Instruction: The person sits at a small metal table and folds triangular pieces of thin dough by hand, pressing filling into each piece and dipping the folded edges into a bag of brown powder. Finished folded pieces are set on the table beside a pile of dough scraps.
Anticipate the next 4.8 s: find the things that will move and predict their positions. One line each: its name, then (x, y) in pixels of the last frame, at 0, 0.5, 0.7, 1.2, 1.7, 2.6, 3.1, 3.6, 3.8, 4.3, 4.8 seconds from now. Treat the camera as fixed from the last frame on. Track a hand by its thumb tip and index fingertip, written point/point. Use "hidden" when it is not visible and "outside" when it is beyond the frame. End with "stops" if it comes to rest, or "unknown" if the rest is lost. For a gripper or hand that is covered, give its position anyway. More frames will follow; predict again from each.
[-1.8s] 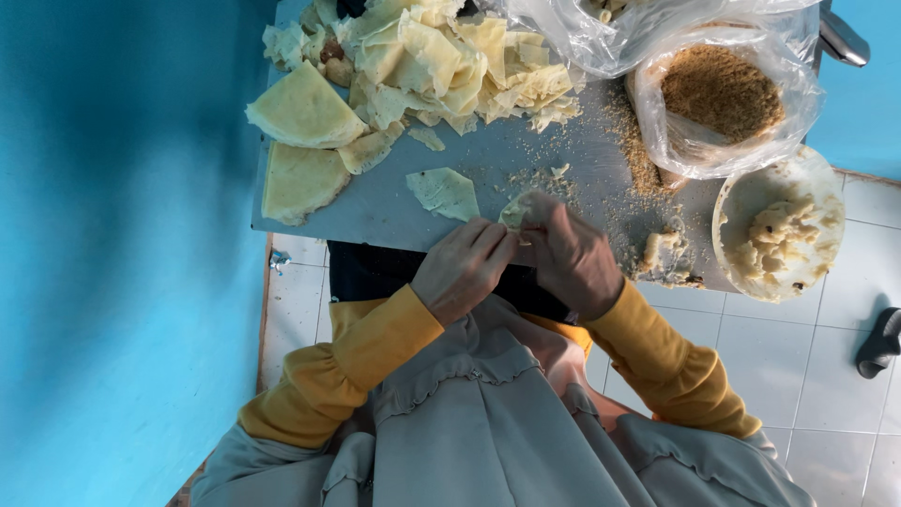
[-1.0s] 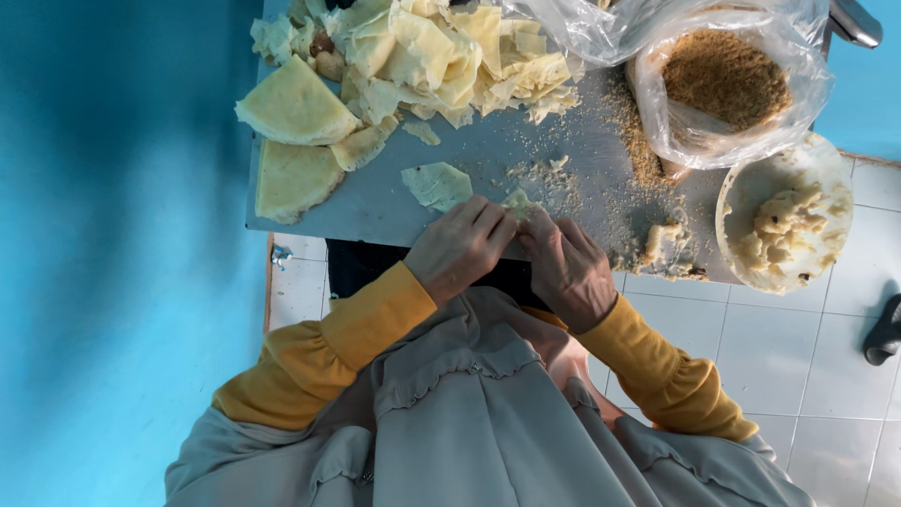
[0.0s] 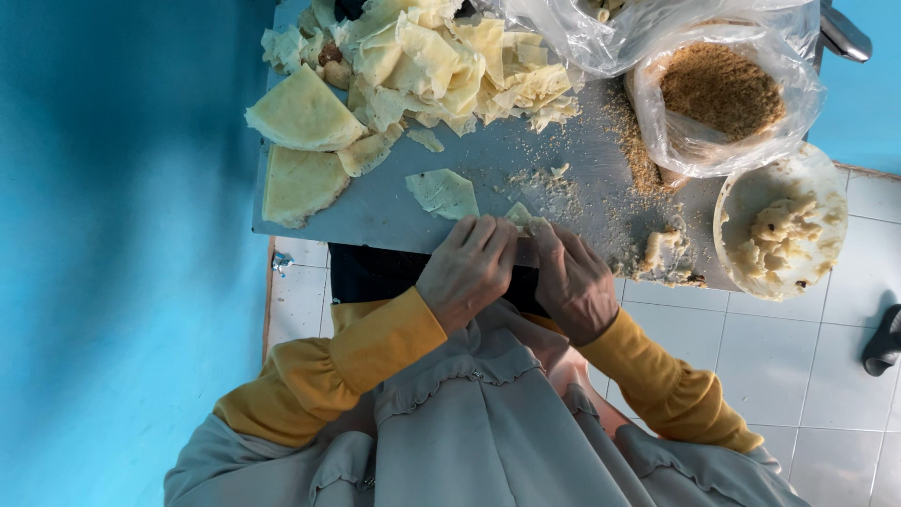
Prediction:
thin triangular dough wrapper: (443, 193) (443, 193) (461, 204) (492, 188) (545, 220) (551, 233) (537, 237) (528, 238) (533, 234) (538, 238) (539, 231)
left hand: (497, 258)/(501, 224) (516, 218)/(500, 165) (452, 191)/(441, 167) (481, 190)/(475, 182) (521, 217)/(523, 185) (503, 267)/(528, 245) (499, 272)/(521, 250) (498, 269)/(520, 246) (498, 272)/(521, 250) (495, 272)/(518, 252) (495, 263)/(517, 245)
right hand: (533, 253)/(541, 221) (563, 233)/(559, 170) (528, 219)/(542, 156) (556, 161)/(605, 74) (545, 230)/(577, 149) (692, 285)/(670, 239) (560, 230)/(551, 211) (561, 245)/(535, 208) (570, 231)/(555, 201) (592, 240)/(567, 219) (670, 319)/(672, 250)

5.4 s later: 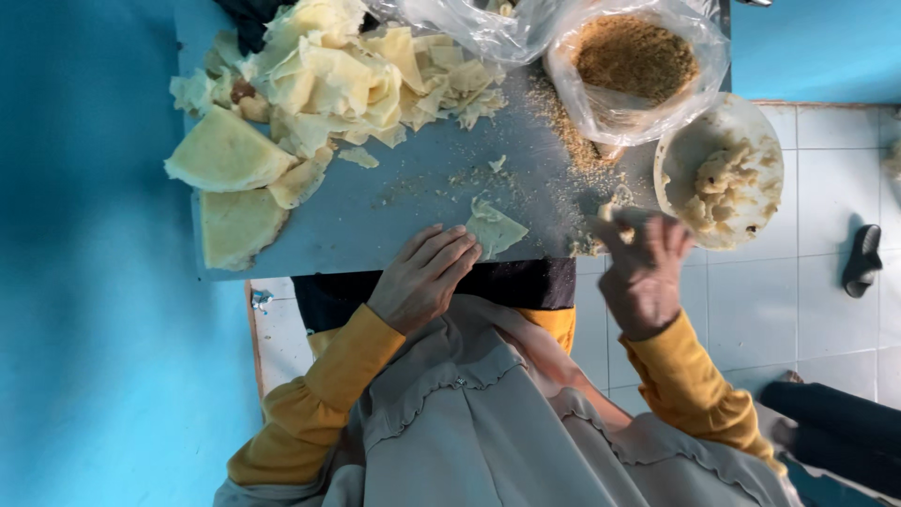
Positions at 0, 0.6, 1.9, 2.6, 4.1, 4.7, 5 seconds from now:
left hand: (462, 268)/(477, 246) (459, 271)/(474, 246) (462, 253)/(452, 236) (463, 251)/(455, 246) (482, 255)/(480, 236) (479, 242)/(480, 231) (474, 232)/(477, 223)
right hand: (624, 258)/(585, 228) (514, 235)/(496, 190) (618, 50)/(627, 31) (525, 238)/(527, 227) (501, 245)/(501, 221) (509, 243)/(500, 216) (508, 224)/(508, 188)

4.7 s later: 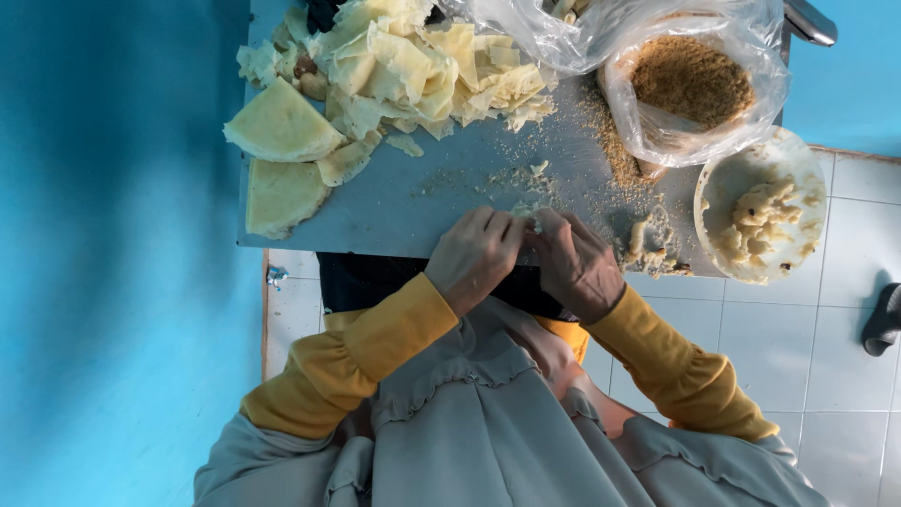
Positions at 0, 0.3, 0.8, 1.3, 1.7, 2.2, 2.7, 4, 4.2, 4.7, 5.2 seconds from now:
stack of triangular dough wrappers: (282, 124) (282, 124) (282, 124) (282, 124) (282, 124) (296, 108) (307, 111) (314, 174) (374, 249) (539, 259) (478, 254)
stack of triangular dough wrappers: hidden hidden hidden hidden hidden hidden hidden (289, 109) (313, 130) stops
left hand: (509, 239)/(511, 229) (505, 229)/(509, 221) (509, 259)/(507, 223) (510, 222)/(489, 163) (370, 198)/(359, 160) (296, 118)/(238, 83) (318, 140)/(272, 89) (303, 103)/(299, 81) (306, 110)/(294, 88) (294, 135)/(277, 105) (432, 255)/(468, 183)
right hand: (538, 244)/(535, 215) (539, 225)/(545, 189) (534, 243)/(539, 212) (554, 222)/(546, 169) (584, 118)/(603, 45) (557, 168)/(559, 116) (516, 167)/(514, 121) (306, 188)/(329, 82) (390, 244)/(399, 188) (565, 252)/(572, 221) (501, 266)/(506, 233)

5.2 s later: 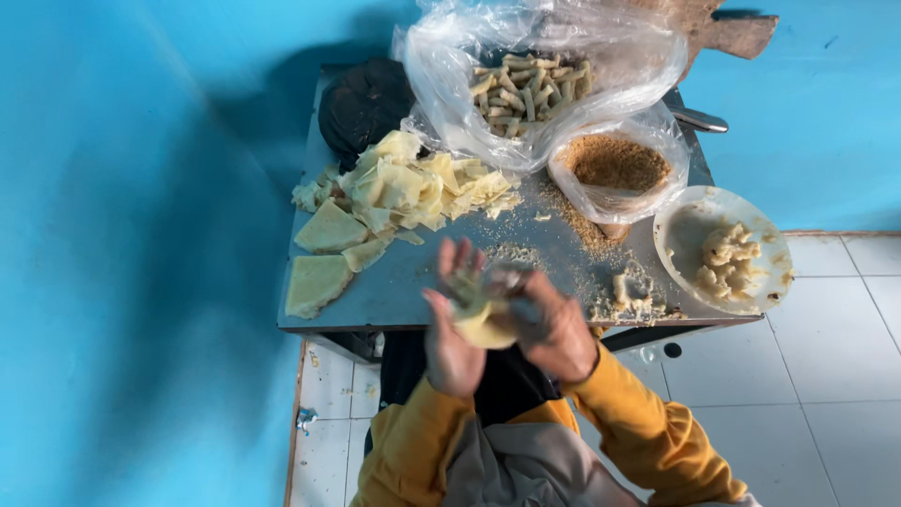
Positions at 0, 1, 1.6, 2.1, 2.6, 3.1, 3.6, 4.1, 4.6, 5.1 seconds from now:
stack of triangular dough wrappers: (483, 315) (473, 294) (468, 291) (468, 310) (383, 284) (377, 289) stops
thin triangular dough wrapper: hidden hidden hidden (461, 291) (504, 297) (515, 303) (512, 304) (514, 306) (519, 302) (516, 296)
left hand: (427, 294)/(457, 239) (414, 294)/(440, 252) (415, 295)/(434, 256) (433, 301)/(435, 273) (399, 282)/(353, 256) (497, 332)/(492, 315) (496, 332)/(492, 318) (498, 332)/(496, 319) (500, 323)/(496, 313) (500, 319)/(495, 308)
right hand: (506, 320)/(501, 281) (490, 287)/(507, 223) (471, 313)/(481, 253) (491, 293)/(492, 253) (524, 311)/(514, 297) (541, 305)/(502, 278) (541, 297)/(517, 271) (543, 292)/(518, 261) (595, 241)/(574, 237) (599, 178)/(595, 154)

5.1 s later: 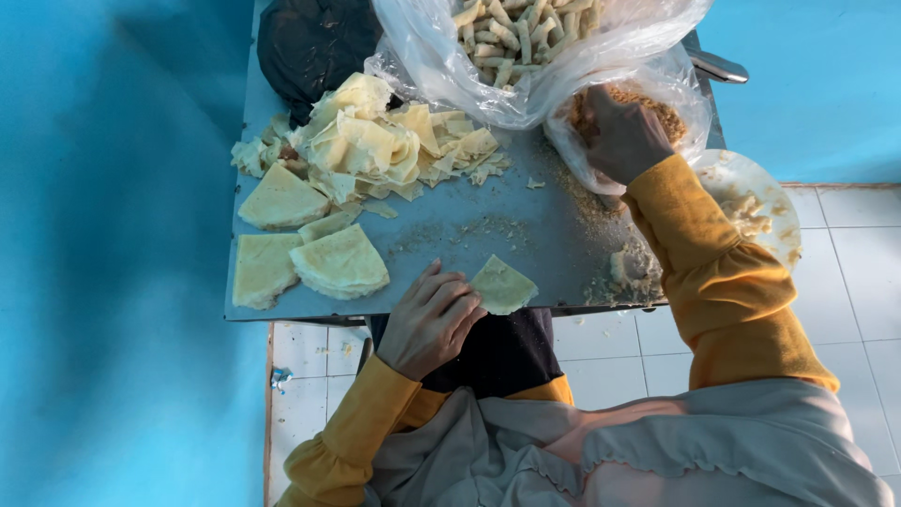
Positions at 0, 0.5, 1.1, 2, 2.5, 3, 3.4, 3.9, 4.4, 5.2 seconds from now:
thin triangular dough wrapper: (501, 286) (497, 297) (498, 304) (492, 293) (496, 293) (497, 290) (494, 289) (494, 274) hidden hidden
left hand: (483, 311)/(476, 300) (480, 321)/(469, 316) (485, 325)/(478, 318) (490, 323)/(492, 307) (494, 296)/(486, 292) (479, 304)/(484, 292) (484, 322)/(478, 295) (496, 304)/(464, 252) (366, 341)/(344, 313) (370, 320)/(352, 284)
right hand: (597, 140)/(595, 110) (511, 281)/(509, 274) (547, 324)/(529, 308) (514, 308)/(500, 256) (512, 297)/(498, 226) (506, 295)/(503, 245) (513, 305)/(501, 273) (508, 291)/(500, 238) (505, 147)/(488, 95) (384, 253)/(373, 201)

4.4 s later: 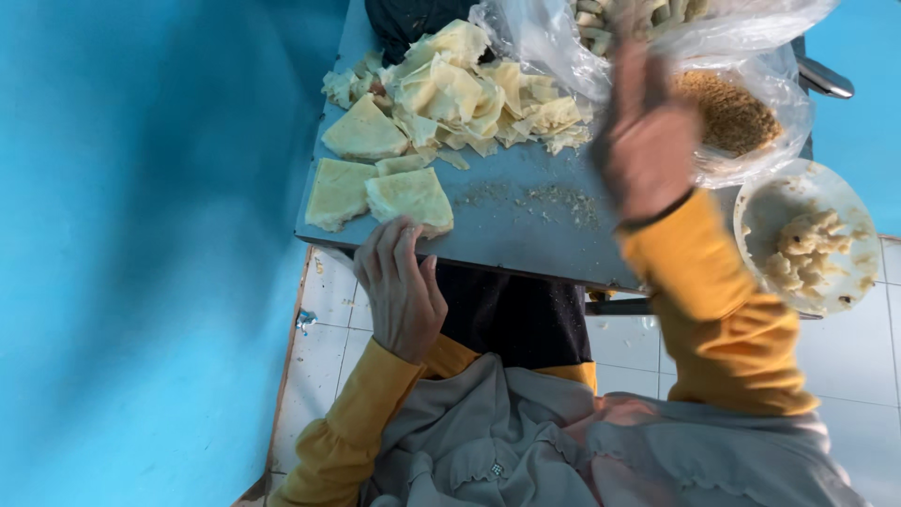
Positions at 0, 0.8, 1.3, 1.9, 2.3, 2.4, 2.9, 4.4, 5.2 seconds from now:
thin triangular dough wrapper: hidden (424, 188) (550, 137) (542, 237) (544, 238) (546, 239) (543, 246) (540, 236) (534, 234)
left hand: (431, 255)/(418, 224) (432, 243)/(424, 206) (424, 244)/(418, 213) (514, 268)/(517, 250) (513, 266)/(521, 249) (515, 265)/(523, 249) (512, 273)/(520, 258) (498, 268)/(520, 248) (505, 249)/(492, 234)
right hand: (597, 95)/(601, 33) (459, 181)/(457, 133) (556, 126)/(563, 86) (696, 267)/(679, 240) (728, 290)/(689, 250) (716, 282)/(686, 245) (688, 259)/(664, 236) (602, 233)/(611, 202) (701, 116)/(722, 86)

